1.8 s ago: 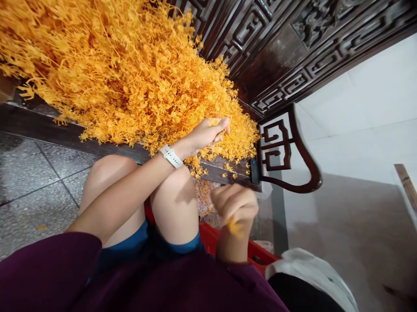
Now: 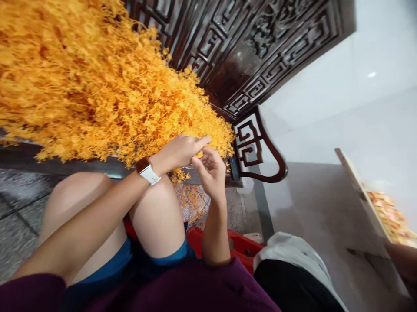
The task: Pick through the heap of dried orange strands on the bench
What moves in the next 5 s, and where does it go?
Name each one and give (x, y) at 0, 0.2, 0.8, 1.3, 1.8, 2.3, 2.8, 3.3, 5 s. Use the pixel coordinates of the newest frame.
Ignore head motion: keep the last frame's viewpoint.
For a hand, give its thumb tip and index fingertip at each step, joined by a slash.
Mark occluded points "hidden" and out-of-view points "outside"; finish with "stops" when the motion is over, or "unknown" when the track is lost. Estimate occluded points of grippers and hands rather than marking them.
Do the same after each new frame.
orange branched strand: (199, 154) (205, 157) (176, 133) (207, 191) (250, 223) hidden hidden hidden hidden
left hand: (198, 149)/(203, 145) (205, 151)/(205, 148) (178, 95)/(194, 105) (215, 174)/(212, 185) (213, 165)/(224, 162) (202, 153)/(200, 150) (201, 145)/(198, 140) (191, 148)/(190, 141) (161, 108)/(159, 90)
right hand: (195, 158)/(199, 152) (201, 160)/(201, 163) (245, 182)/(241, 183) (229, 163)/(207, 155) (292, 195)/(295, 191) (216, 202)/(216, 199) (186, 174)/(185, 173) (202, 160)/(201, 160) (171, 130)/(172, 135)

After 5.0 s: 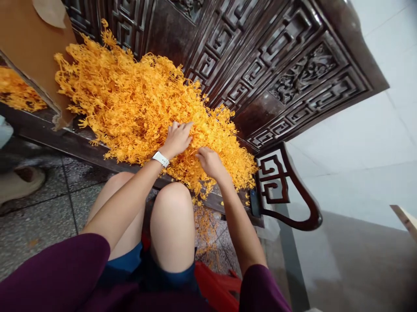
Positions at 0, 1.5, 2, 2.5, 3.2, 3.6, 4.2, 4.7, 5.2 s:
orange branched strand: hidden (215, 126) (187, 46) outside (190, 130) (183, 142) (182, 139) (190, 145) (179, 147)
left hand: (191, 136)/(193, 123) (208, 122)/(194, 127) (211, 52)/(181, 62) unknown

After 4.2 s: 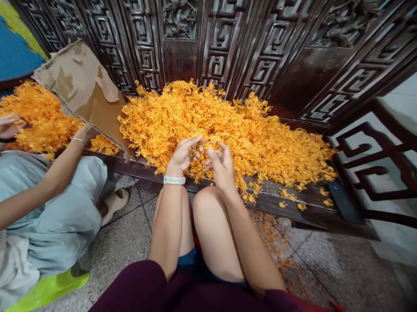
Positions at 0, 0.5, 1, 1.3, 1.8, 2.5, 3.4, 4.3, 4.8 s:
orange branched strand: (205, 147) (215, 151) (203, 155) (196, 153) (218, 156) (227, 160) (224, 157) (221, 154) (220, 155)
left hand: (203, 136)/(204, 143) (216, 149)/(213, 150) (203, 143)/(197, 142) (200, 135)/(197, 140) (224, 153)/(210, 161) (229, 158)/(223, 165) (223, 155)/(216, 162) (216, 142)/(214, 155) (215, 143)/(213, 157)
right hand: (212, 148)/(214, 145) (219, 148)/(227, 142) (212, 176)/(210, 158) (277, 178)/(260, 177) (225, 159)/(226, 150) (235, 152)/(234, 158) (235, 150)/(235, 156) (225, 156)/(229, 145) (224, 158)/(228, 154)

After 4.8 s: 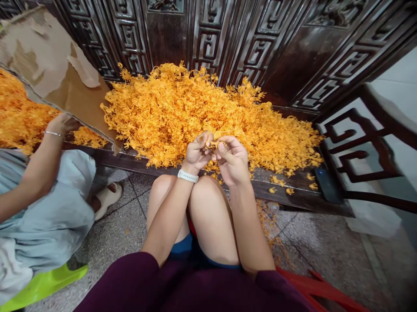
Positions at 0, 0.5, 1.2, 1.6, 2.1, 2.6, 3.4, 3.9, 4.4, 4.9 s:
orange branched strand: (212, 143) (205, 147) (229, 151) (221, 154) (204, 147) (216, 143) (216, 149) (203, 142) (218, 147) (217, 147)
left hand: (208, 130)/(206, 145) (201, 127)/(198, 144) (232, 152)/(219, 159) (223, 144)/(215, 160) (191, 119)/(198, 134) (216, 131)/(215, 133) (221, 139)/(215, 138) (207, 128)/(205, 128) (223, 138)/(215, 138) (223, 142)/(213, 137)
right hand: (217, 145)/(220, 141) (237, 147)/(240, 141) (238, 144)/(237, 142) (229, 147)/(228, 149) (238, 173)/(235, 171) (255, 144)/(248, 152) (220, 149)/(222, 152) (253, 165)/(240, 170) (218, 147)/(223, 148) (216, 147)/(218, 149)

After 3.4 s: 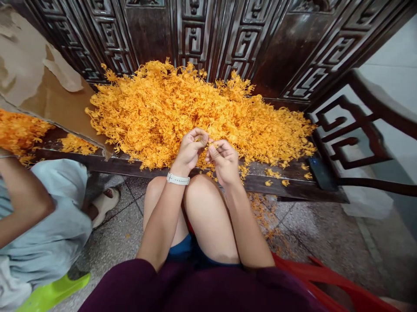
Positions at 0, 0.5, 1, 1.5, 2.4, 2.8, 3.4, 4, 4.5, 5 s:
orange branched strand: (206, 146) (193, 141) (208, 145) (207, 144) (191, 131) (208, 136) (215, 147) (207, 145) (195, 134) (202, 138)
left hand: (211, 136)/(205, 136) (197, 126)/(195, 126) (213, 135)/(205, 135) (213, 139)/(203, 134) (191, 126)/(190, 122) (206, 138)/(211, 132) (220, 158)/(220, 153) (212, 134)/(210, 144) (199, 123)/(198, 133) (205, 132)/(210, 125)
right hand: (209, 146)/(212, 150) (242, 161)/(230, 167) (208, 145)/(214, 145) (206, 145)/(209, 146) (207, 185)/(196, 185) (237, 135)/(224, 135) (219, 141)/(221, 141) (206, 150)/(209, 151) (197, 207)/(192, 203) (237, 153)/(230, 152)

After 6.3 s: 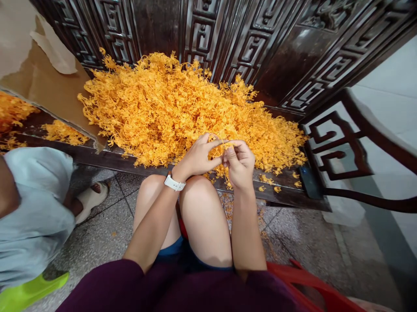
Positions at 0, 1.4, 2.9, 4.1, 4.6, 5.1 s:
orange branched strand: (222, 147) (185, 140) (222, 151) (215, 148) (203, 165) (192, 155)
left hand: (223, 157)/(228, 144) (189, 127)/(185, 137) (222, 159)/(221, 162) (223, 145)/(221, 147) (222, 141)/(216, 148) (210, 133)/(213, 140)
right hand: (228, 145)/(227, 146) (252, 158)/(244, 170) (227, 150)/(226, 149) (227, 150)/(226, 152) (221, 169)/(221, 172) (285, 148)/(263, 144)

